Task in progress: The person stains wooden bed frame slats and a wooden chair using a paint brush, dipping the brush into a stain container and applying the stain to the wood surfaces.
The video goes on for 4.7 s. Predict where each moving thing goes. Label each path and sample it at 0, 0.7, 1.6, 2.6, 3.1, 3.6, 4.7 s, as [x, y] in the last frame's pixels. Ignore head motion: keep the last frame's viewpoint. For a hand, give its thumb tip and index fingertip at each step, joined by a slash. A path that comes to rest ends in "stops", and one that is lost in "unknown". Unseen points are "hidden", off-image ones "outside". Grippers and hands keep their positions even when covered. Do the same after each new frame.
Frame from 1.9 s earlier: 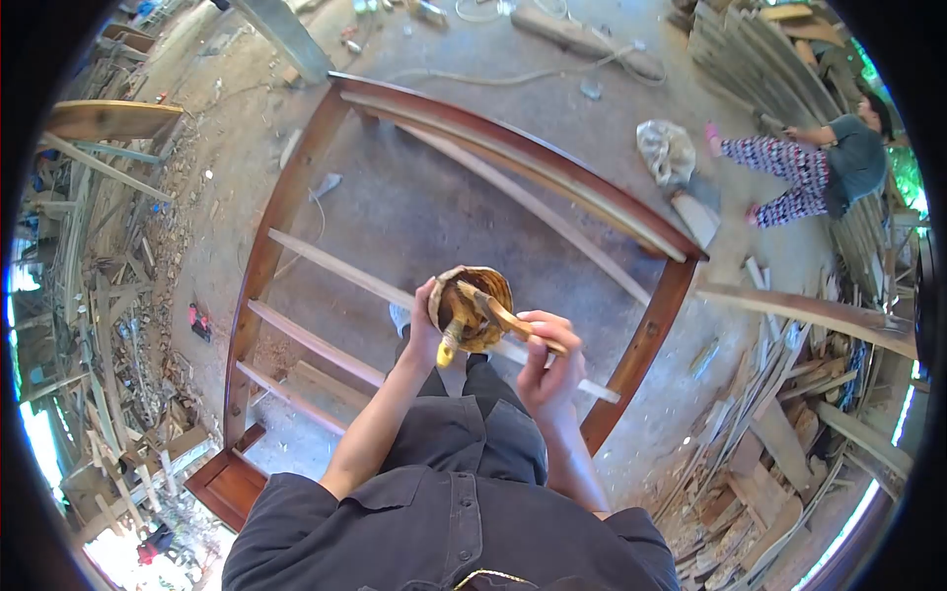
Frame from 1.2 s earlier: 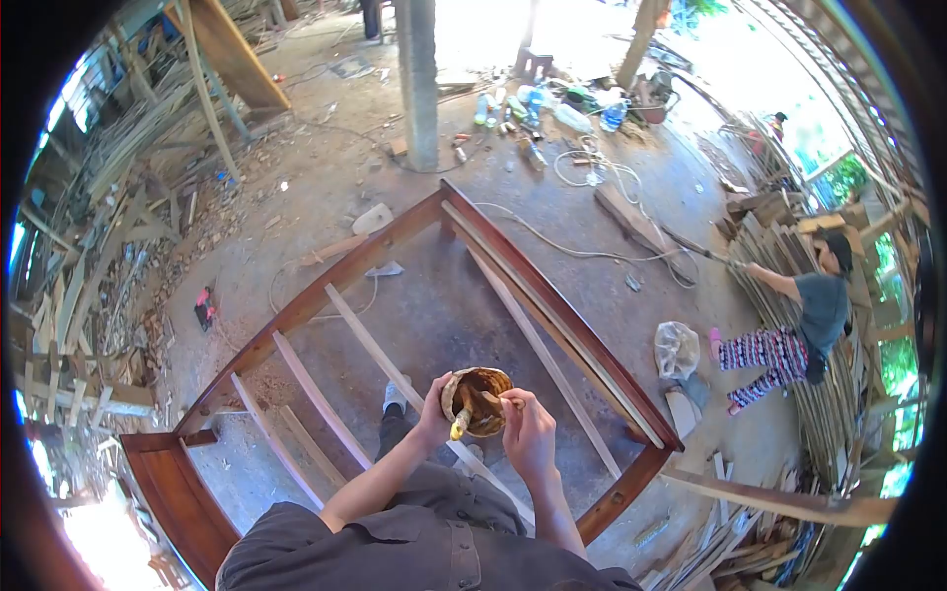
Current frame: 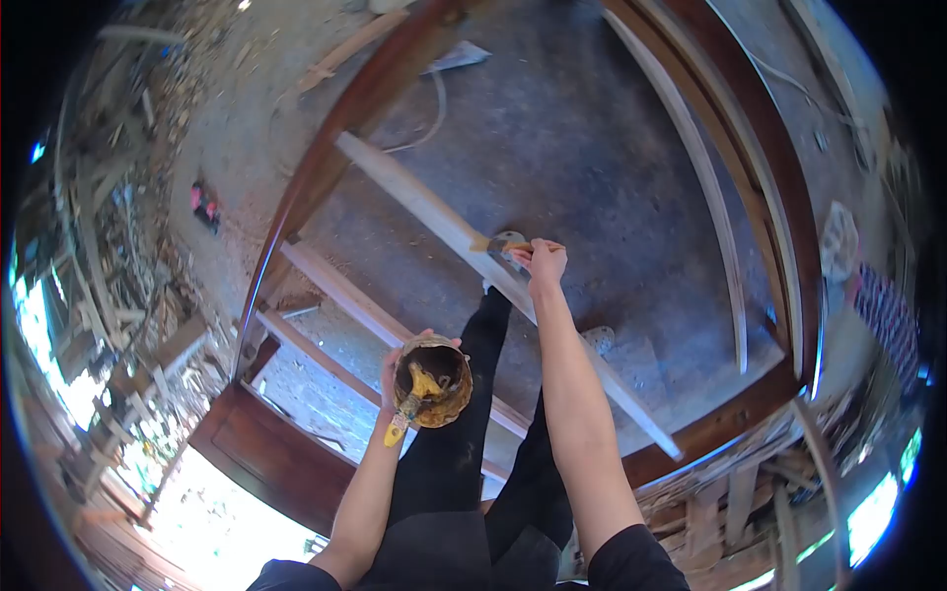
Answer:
stain container with a yellow-handled brush in it: [432, 381] [571, 448] [600, 454] [648, 495] [642, 492] [643, 496] [611, 493]
wooden-handled paint brush: [506, 247] hidden [613, 359] [648, 403] [659, 418] hidden [650, 450]
left hand: [395, 345]/[433, 329] [577, 414]/[597, 409] [606, 419]/[626, 410] [659, 474]/[669, 463] [653, 476]/[661, 459] [656, 472]/[666, 465] [626, 472]/[639, 463]
right hand: [535, 238]/[538, 239] [691, 426]/[694, 423] [636, 352]/[630, 352] [678, 413]/[676, 410] [675, 415]/[670, 416] [685, 425]/[683, 423] [655, 452]/[654, 450]

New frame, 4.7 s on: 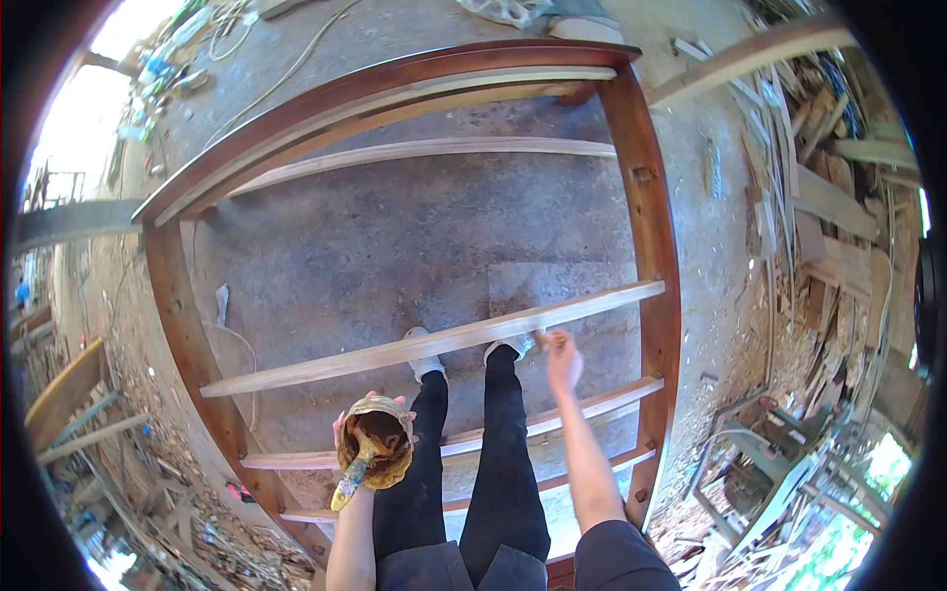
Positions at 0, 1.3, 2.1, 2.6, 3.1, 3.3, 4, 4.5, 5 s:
stain container with a yellow-handled brush in it: [376, 442] [633, 377] [662, 381] [647, 383] [649, 392] [654, 396] [525, 432] [458, 447] [476, 423]
wooden-handled paint brush: [546, 340] [669, 311] [662, 335] [613, 349] [639, 330] [634, 325] [564, 344] [502, 359] [581, 331]
left hand: [340, 413]/[372, 393] [632, 330]/[645, 339] [668, 350]/[669, 349] [653, 339]/[661, 352] [657, 350]/[663, 362] [664, 371]/[662, 363] [531, 390]/[549, 388] [467, 410]/[487, 406] [479, 373]/[507, 379]
right hand: [551, 335]/[555, 333] [661, 329]/[667, 323] [658, 345]/[656, 340] [618, 360]/[614, 351] [637, 353]/[633, 344] [635, 346]/[632, 336] [457, 380]/[443, 386] [521, 377]/[514, 370] [584, 356]/[578, 343]

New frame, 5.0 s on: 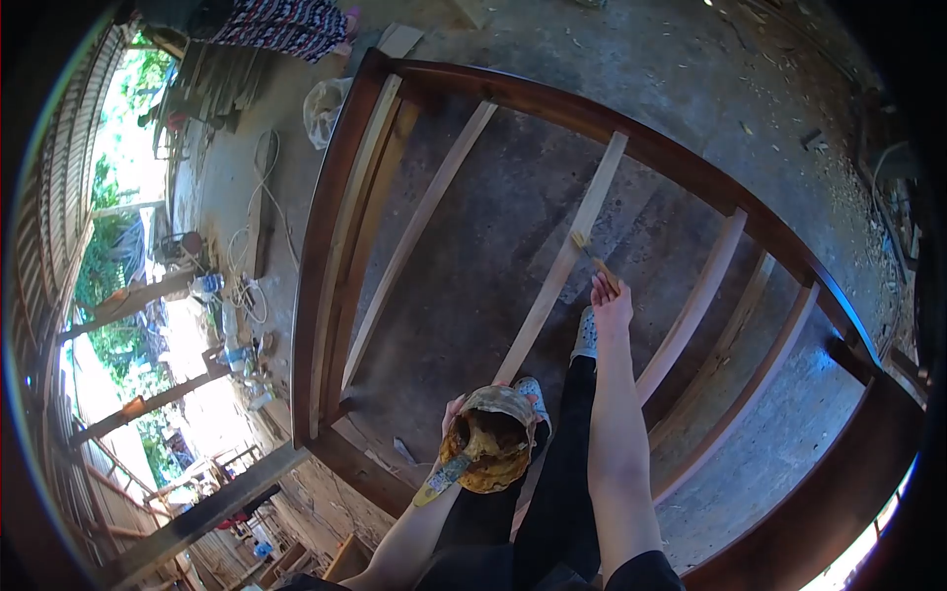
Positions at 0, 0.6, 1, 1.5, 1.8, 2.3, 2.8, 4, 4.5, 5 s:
stain container with a yellow-handled brush in it: [490, 439] [427, 507] [417, 510] [460, 452] [480, 418] [461, 443] [415, 491] [550, 388] hidden hidden
wooden-handled paint brush: [596, 260] [506, 452] [482, 447] [588, 309] [624, 232] [548, 361] [469, 463] [724, 296] [597, 431] [618, 417]
left hand: [461, 400]/[498, 385] [404, 475]/[433, 469] [394, 485]/[421, 475] [435, 421]/[472, 403] [451, 379]/[494, 362] [439, 408]/[475, 393] [405, 468]/[430, 453] [554, 345]/[586, 330] unknown
right hand: [621, 278]/[608, 272] [526, 440]/[517, 440] [497, 437]/[492, 440] [605, 305]/[594, 305] [647, 245]/[633, 240] [572, 370]/[558, 366] [489, 451]/[480, 459] [726, 313]/[722, 306] [600, 442]/[596, 437] [633, 417]/[631, 414]

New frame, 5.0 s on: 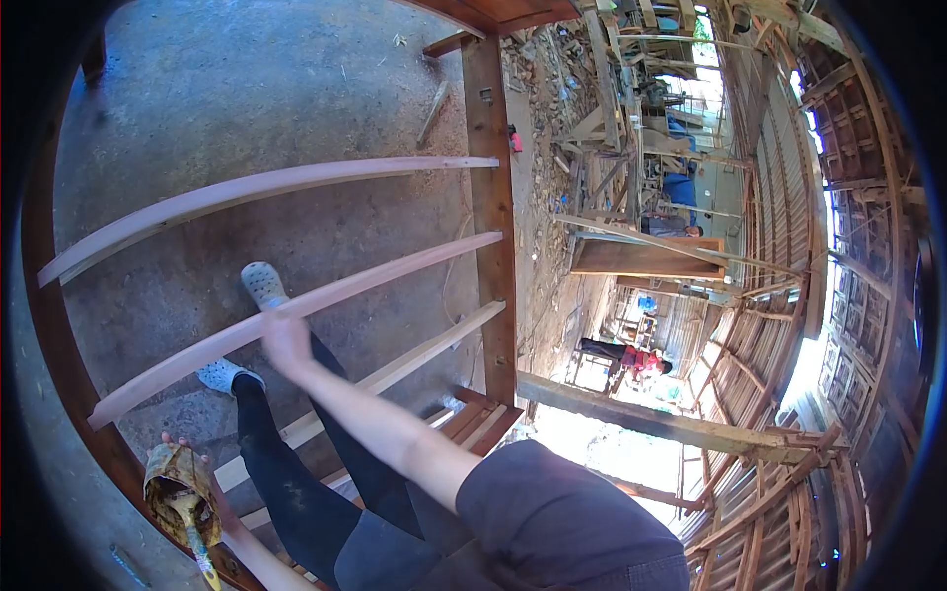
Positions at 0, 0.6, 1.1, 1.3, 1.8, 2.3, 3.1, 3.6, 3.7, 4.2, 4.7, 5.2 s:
stain container with a yellow-handled brush in it: hidden hidden hidden hidden [305, 362] hidden hidden [266, 375] [302, 355] [343, 340] [228, 408] [144, 486]
wooden-handled paint brush: [280, 316] [243, 339] [441, 256] [463, 247] [391, 278] [186, 351] [220, 340] [400, 269] [425, 261] [453, 247] [304, 297] [115, 388]
right hand: [268, 317]/[267, 315] [256, 333]/[255, 330] [442, 258]/[441, 254] [463, 251]/[464, 243] [382, 281]/[387, 271] [180, 361]/[182, 352] [235, 336]/[237, 336] [417, 270]/[411, 279] [441, 261]/[435, 269] [446, 250]/[450, 248] [298, 312]/[307, 287] [117, 379]/[119, 377]

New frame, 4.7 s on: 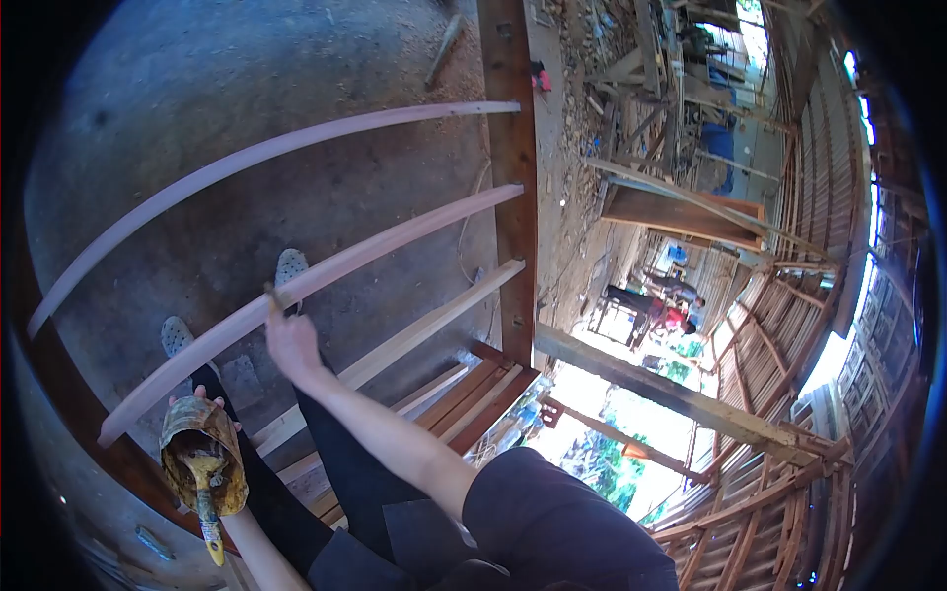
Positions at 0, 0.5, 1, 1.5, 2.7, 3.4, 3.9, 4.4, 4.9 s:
stain container with a yellow-handled brush in it: [203, 455] [152, 513] [160, 476] [268, 379] [147, 510] hidden hidden hidden hidden
wooden-handled paint brush: [275, 303] [112, 421] [214, 338] [444, 231] [220, 380] [311, 431] [287, 412] [251, 381] [124, 530]
left hand: [178, 439]/[173, 389] [145, 521]/[131, 482] [141, 478]/[132, 431] [243, 343]/[263, 313] [100, 493]/[110, 443] unknown
right hand: [271, 320]/[278, 291] [111, 414]/[114, 408] [230, 332]/[235, 332] [461, 234]/[457, 243] [225, 385]/[229, 375] [323, 435]/[318, 424] [361, 442]/[364, 437] [263, 386]/[267, 379] [117, 534]/[117, 512]

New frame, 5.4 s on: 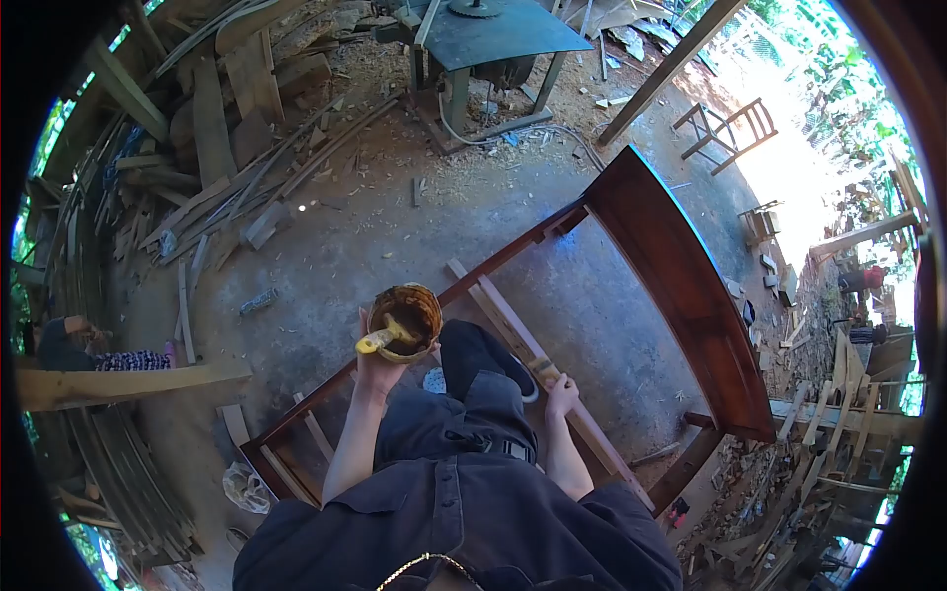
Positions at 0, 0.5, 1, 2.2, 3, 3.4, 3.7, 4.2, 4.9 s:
stain container with a yellow-handled brush in it: [404, 322] [490, 230] [522, 178] [478, 44] [640, 52] [702, 77] [723, 89] [750, 105] [761, 107]
wooden-handled paint brush: [550, 377] [574, 342] [572, 319] [556, 130] [703, 63] [727, 65] [743, 78] [766, 95] [773, 99]
left hand: [358, 311]/[405, 299] [465, 218]/[500, 213] [500, 162]/[531, 169] [466, 29]/[480, 43] [631, 34]/[642, 49] [699, 64]/[705, 77] [721, 77]/[726, 90] [748, 94]/[752, 105] [756, 97]/[760, 106]
right hand: [564, 372]/[557, 375] [595, 334]/[587, 344] [586, 312]/[584, 322] [561, 127]/[554, 137] [707, 67]/[705, 69] [735, 68]/[731, 69] [747, 79]/[745, 81] [766, 93]/[766, 96] [774, 98]/[773, 101]

